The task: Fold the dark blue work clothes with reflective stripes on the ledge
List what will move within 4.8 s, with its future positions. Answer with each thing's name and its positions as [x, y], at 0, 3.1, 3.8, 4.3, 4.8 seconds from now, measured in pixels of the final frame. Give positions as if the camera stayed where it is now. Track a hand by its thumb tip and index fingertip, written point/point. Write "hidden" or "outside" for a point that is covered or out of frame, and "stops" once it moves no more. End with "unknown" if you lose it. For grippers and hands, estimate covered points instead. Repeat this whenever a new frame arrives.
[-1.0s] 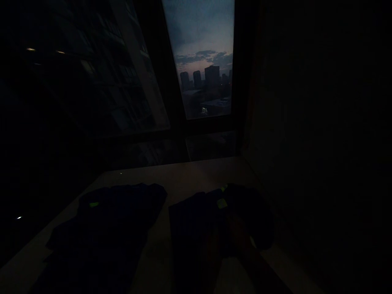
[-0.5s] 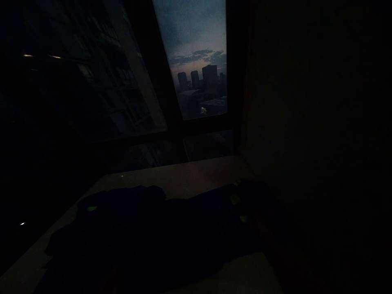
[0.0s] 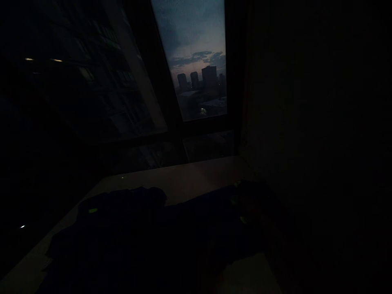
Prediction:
dark blue work trousers with reflective stripes: [205, 229] [215, 235] [208, 220] [207, 236] [209, 232]
left hand: [206, 255]/[210, 251] [232, 215]/[234, 219] [142, 242]/[143, 247] outside unknown
right hand: [240, 197]/[236, 197] [260, 199]/[259, 196] unknown

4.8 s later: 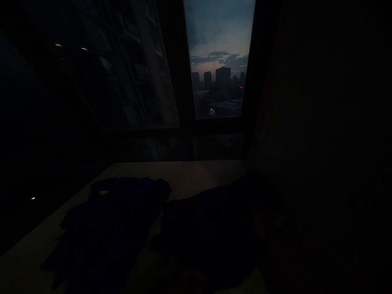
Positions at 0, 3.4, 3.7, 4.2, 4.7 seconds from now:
dark blue work trousers with reflective stripes: [211, 229] [120, 216] stops
right hand: [245, 216]/[249, 206] [221, 226]/[217, 229] [215, 231]/[212, 237] [216, 245]/[216, 239] [216, 245]/[216, 239]

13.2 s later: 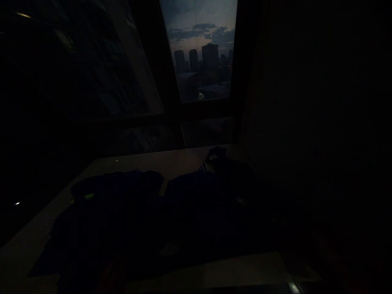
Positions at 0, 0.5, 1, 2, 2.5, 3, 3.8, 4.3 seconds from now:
dark blue work trousers with reflective stripes: [205, 211] [210, 219] [210, 220] [214, 221] stops
right hand: [288, 224]/[286, 217] [245, 235]/[236, 225] [242, 224]/[237, 218] [237, 241]/[234, 228] [233, 254]/[228, 243] [233, 256]/[227, 246] [236, 251]/[230, 248] [234, 252]/[228, 248]

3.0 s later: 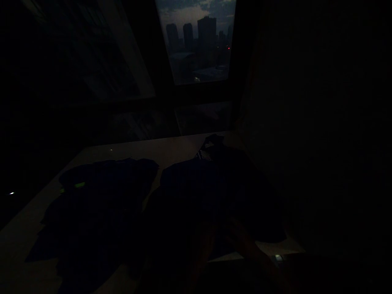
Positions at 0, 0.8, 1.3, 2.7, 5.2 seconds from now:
left hand: [210, 232]/[216, 224] [211, 231]/[216, 225] [212, 233]/[218, 231] [216, 240]/[222, 236] unknown

